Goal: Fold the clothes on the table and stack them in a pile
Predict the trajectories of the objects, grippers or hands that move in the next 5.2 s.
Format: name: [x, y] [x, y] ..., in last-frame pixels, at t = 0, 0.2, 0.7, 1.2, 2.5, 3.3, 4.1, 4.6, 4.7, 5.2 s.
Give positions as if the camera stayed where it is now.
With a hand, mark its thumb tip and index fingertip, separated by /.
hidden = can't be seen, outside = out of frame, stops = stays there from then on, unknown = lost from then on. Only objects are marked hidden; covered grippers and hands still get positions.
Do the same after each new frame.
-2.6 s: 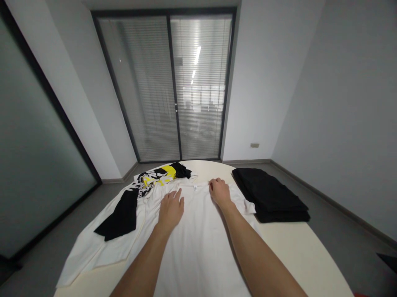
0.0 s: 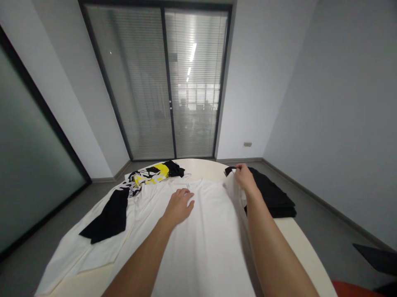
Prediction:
left hand: [192, 201]/[195, 196] [192, 201]/[195, 195] [192, 201]/[194, 194] [192, 201]/[194, 194] [191, 201]/[194, 194] [192, 201]/[194, 194] [191, 202]/[195, 194] [244, 229]/[244, 211] [247, 232]/[245, 213] [210, 210]/[211, 199]
right hand: [236, 170]/[234, 168] [228, 172]/[231, 177] [249, 176]/[243, 170] [238, 184]/[238, 181] [212, 186]/[210, 180] [246, 194]/[240, 192] [251, 189]/[244, 181] [247, 192]/[242, 179] [246, 193]/[239, 179] [229, 206]/[216, 190]

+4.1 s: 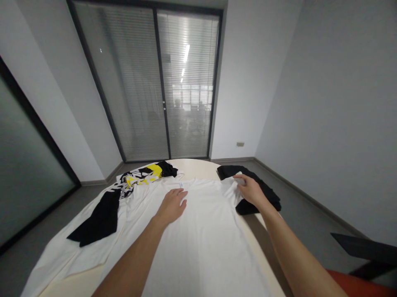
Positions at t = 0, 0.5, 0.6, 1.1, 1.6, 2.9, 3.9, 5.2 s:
white T-shirt: [191, 231] [190, 232] [191, 232] [189, 233] [188, 233] [188, 233] [186, 232] [182, 231]
left hand: [184, 200]/[187, 193] [233, 224]/[233, 206] [236, 226]/[234, 209] [201, 207]/[203, 197] [201, 207]/[207, 201] [206, 210]/[207, 199] [203, 208]/[200, 195] [201, 203]/[199, 198]
right hand: [240, 186]/[234, 178] [237, 189]/[232, 177] [236, 190]/[229, 177] [220, 202]/[208, 188] [231, 198]/[224, 196] [217, 196]/[215, 192] [220, 197]/[223, 194] [206, 214]/[200, 200]

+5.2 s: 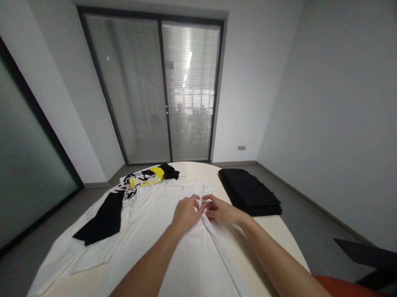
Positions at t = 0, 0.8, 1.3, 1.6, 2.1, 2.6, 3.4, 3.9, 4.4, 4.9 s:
white T-shirt: [184, 233] [180, 230] [173, 226] [171, 224] [170, 225] [171, 226] [178, 233] [191, 228] [192, 231] [192, 227]
left hand: [202, 205]/[201, 200] [197, 213]/[199, 205] [196, 209]/[194, 201] [192, 206]/[192, 202] [187, 210]/[189, 209] [187, 209]/[189, 206] [201, 211]/[196, 200] [212, 202]/[207, 192] [186, 189]/[186, 185] [177, 180]/[181, 178]
right hand: [207, 216]/[201, 202] [214, 188]/[211, 188] [196, 182]/[195, 181] [192, 181]/[191, 181] [201, 182]/[195, 178] [202, 181]/[202, 178] [204, 209]/[196, 197] [214, 201]/[207, 190] [213, 200]/[207, 195] [208, 194]/[206, 191]

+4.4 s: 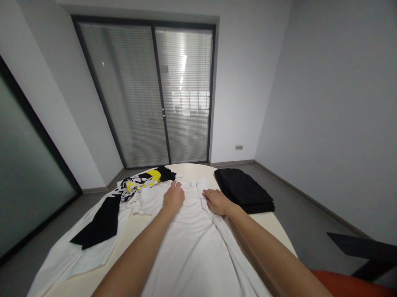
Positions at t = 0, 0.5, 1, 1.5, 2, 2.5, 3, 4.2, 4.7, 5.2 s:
left hand: [181, 190]/[182, 186] [173, 182]/[177, 180] [182, 188]/[182, 179] [197, 206]/[196, 196] [227, 242]/[236, 242] [221, 243]/[226, 242] [226, 271]/[230, 268] outside unknown
right hand: [208, 200]/[203, 195] [204, 195]/[202, 192] [206, 190]/[203, 188] [210, 196]/[206, 196] [214, 203]/[205, 199] [214, 204]/[205, 199] [214, 204]/[205, 198] [206, 199]/[203, 200] [208, 198]/[203, 195] [205, 205]/[206, 198]

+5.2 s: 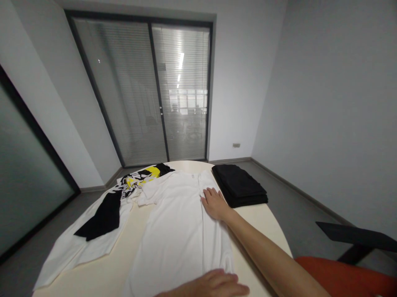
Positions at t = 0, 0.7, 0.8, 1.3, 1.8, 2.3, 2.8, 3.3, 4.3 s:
white T-shirt: [184, 223] [183, 218] [183, 218] [184, 214] [183, 206] [182, 207] [180, 222] [181, 228] [181, 225]
left hand: outside/[243, 296] [157, 184]/[157, 183] [158, 183]/[158, 179] [159, 172]/[159, 171] [163, 163]/[163, 161] [190, 192]/[192, 192] outside/[228, 291] outside unknown
right hand: [202, 198]/[204, 192] [201, 185]/[203, 185] [201, 185]/[201, 183] [196, 188]/[199, 181] [196, 180]/[199, 175] [198, 175]/[198, 174] [204, 194]/[202, 193] [204, 205]/[201, 200] [210, 202]/[205, 199]

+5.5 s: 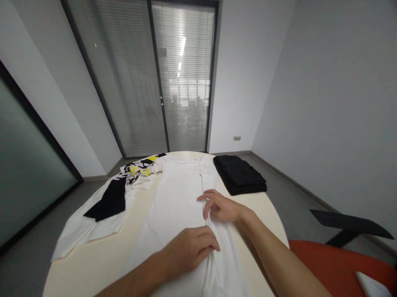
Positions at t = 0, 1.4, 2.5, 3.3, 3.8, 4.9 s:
left hand: [211, 249]/[218, 255] outside/[208, 233] outside/[213, 284] [197, 291]/[205, 289] outside/[233, 296] outside/[257, 295]
right hand: [216, 214]/[205, 219] [217, 228]/[208, 215] [208, 203]/[203, 199] [210, 201]/[205, 197] [210, 198]/[206, 189] [206, 193]/[201, 192]

